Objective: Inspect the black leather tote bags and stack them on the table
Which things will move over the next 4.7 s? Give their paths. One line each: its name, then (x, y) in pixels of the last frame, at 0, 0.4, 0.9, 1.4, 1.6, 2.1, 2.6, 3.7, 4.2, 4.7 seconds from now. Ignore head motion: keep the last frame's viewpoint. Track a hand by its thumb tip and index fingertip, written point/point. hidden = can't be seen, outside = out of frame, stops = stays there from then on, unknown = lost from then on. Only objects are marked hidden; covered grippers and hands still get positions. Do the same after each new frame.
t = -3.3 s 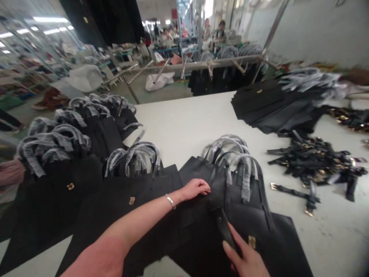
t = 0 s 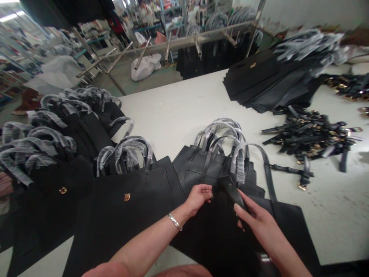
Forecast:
black handheld thread trimmer: (233, 196) (234, 197) (237, 216) (229, 211) (229, 210) (231, 207) (251, 210) outside outside (338, 253)
black leather tote bag with gold clasp: (239, 231) (240, 231) (242, 230) (240, 229) (241, 230) (241, 227) (237, 231) (214, 264) (269, 268) (269, 246)
left hand: (217, 194)/(216, 192) (217, 193)/(215, 193) (214, 190)/(217, 191) (213, 179)/(212, 182) (210, 176)/(211, 178) (212, 191)/(212, 193) (217, 196)/(212, 197) (241, 225)/(256, 214) (296, 238)/(293, 226) (272, 245)/(281, 226)
right hand: (233, 205)/(234, 192) (236, 207)/(236, 194) (240, 230)/(239, 213) (232, 222)/(233, 208) (233, 222)/(233, 208) (232, 219)/(231, 204) (253, 221)/(254, 205) outside unknown

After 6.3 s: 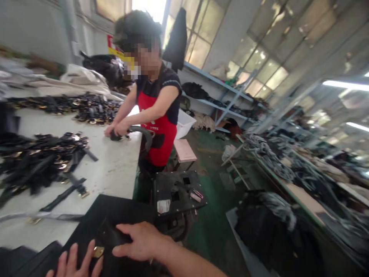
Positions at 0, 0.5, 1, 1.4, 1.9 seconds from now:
black handheld thread trimmer: (112, 239) (121, 251) outside outside outside
black leather tote bag with gold clasp: (101, 246) outside (100, 261) (97, 265) (97, 267)
left hand: (99, 265)/(101, 241) outside outside outside outside
right hand: (108, 263)/(113, 229) (120, 268)/(118, 249) outside outside outside

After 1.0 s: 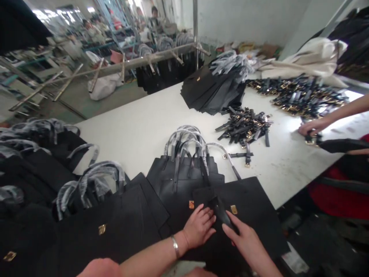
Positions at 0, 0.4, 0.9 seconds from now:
black handheld thread trimmer: (221, 215) (222, 216) (205, 207)
left hand: (214, 232)/(216, 218) (214, 231)/(215, 218) (214, 232)/(212, 227)
right hand: (224, 222)/(222, 211) (224, 223)/(223, 214) (207, 213)/(208, 203)

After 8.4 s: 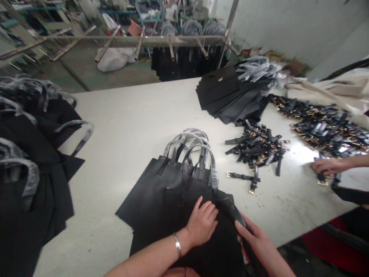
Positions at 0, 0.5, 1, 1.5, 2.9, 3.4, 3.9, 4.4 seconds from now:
black handheld thread trimmer: (235, 217) (230, 215) (248, 219) (239, 242) (198, 214) (194, 207) (198, 217) outside
black leather tote bag with gold clasp: (193, 231) (193, 228) (212, 234) (211, 236) hidden hidden (223, 223) (208, 214)
left hand: (219, 224)/(220, 210) (213, 227)/(216, 212) (221, 221)/(223, 208) (204, 245)/(208, 225) unknown
right hand: (236, 219)/(236, 210) (226, 211)/(225, 205) (245, 219)/(247, 212) (236, 243)/(238, 232) (196, 215)/(198, 205) (193, 210)/(196, 202) (203, 235)/(205, 214) outside/(274, 268)

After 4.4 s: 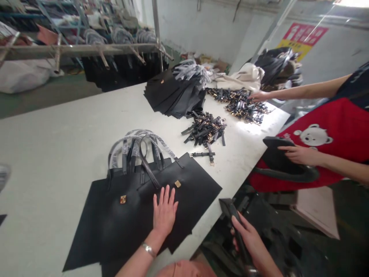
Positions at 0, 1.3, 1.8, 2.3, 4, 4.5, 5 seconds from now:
black handheld thread trimmer: (234, 219) (239, 205) (239, 203) (239, 202) hidden hidden (251, 206)
black leather tote bag with gold clasp: (180, 199) (179, 194) (177, 193) (177, 193) hidden (209, 173) (204, 203)
left hand: (175, 202)/(175, 189) (207, 191)/(210, 189) (221, 183)/(220, 185) (217, 183)/(217, 187) unknown
right hand: (232, 215)/(233, 210) (237, 203)/(238, 198) unknown

